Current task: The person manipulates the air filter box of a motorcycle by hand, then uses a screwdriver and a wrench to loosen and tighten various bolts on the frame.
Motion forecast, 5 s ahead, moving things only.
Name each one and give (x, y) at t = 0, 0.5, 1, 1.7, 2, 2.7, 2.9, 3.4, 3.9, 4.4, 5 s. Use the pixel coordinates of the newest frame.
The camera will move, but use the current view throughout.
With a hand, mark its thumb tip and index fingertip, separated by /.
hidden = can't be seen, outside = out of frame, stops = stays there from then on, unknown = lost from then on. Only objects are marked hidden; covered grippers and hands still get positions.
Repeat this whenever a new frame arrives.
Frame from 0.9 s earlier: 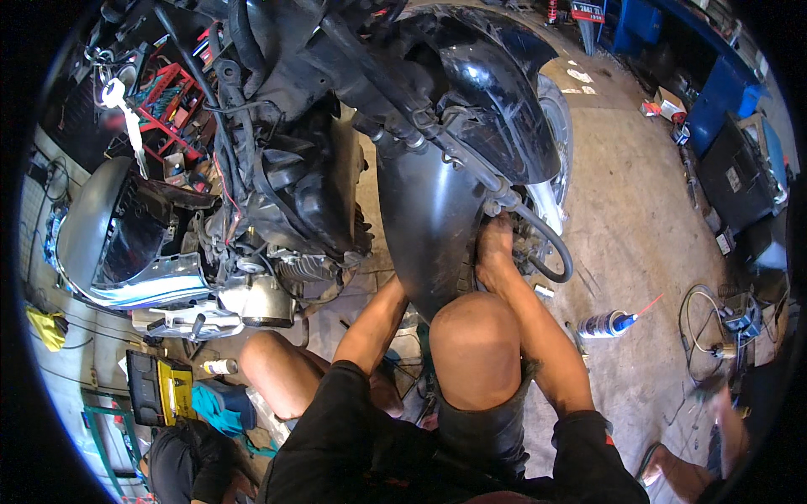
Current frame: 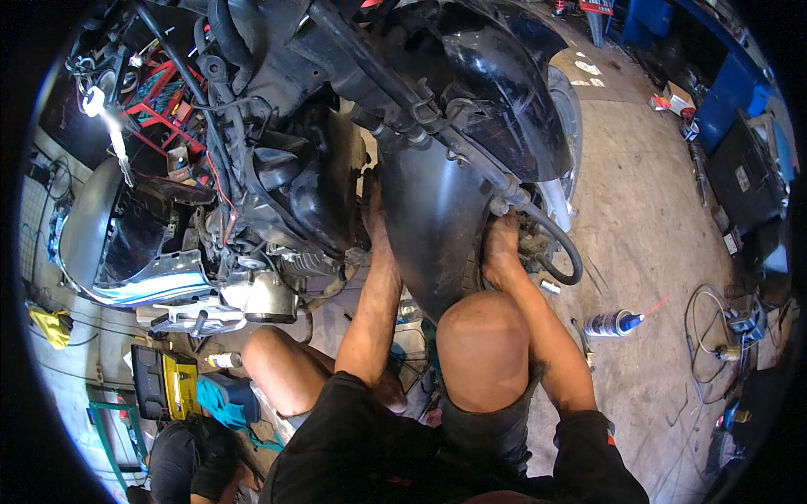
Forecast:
left hand: (383, 182)/(392, 175) (377, 181)/(386, 169) (382, 184)/(382, 169) (373, 180)/(374, 165) (365, 183)/(375, 168) (366, 186)/(371, 173) (359, 194)/(361, 174) (376, 199)/(367, 176) (381, 197)/(371, 174) (382, 197)/(371, 175) (373, 202)/(365, 184)

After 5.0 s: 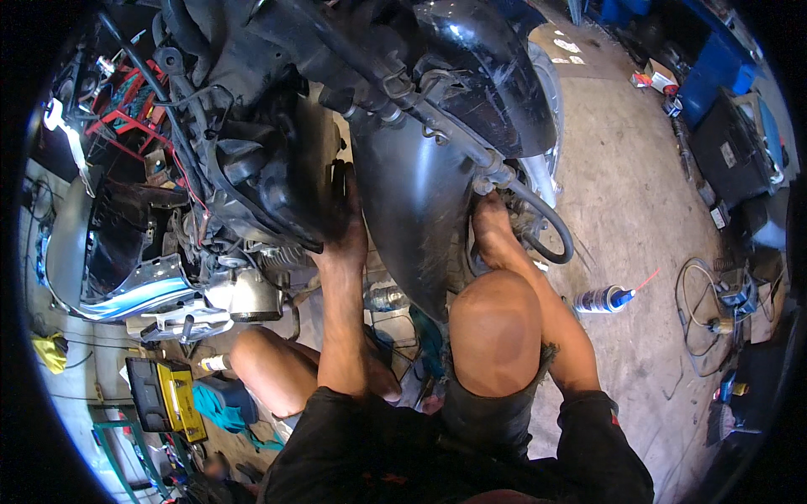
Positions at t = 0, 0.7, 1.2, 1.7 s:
left hand: (352, 187)/(343, 168) (321, 198)/(321, 180) (334, 194)/(337, 173) (320, 177)/(340, 156)
right hand: (479, 191)/(467, 184) (525, 247)/(493, 239) (558, 325)/(552, 321) (560, 332)/(554, 329)

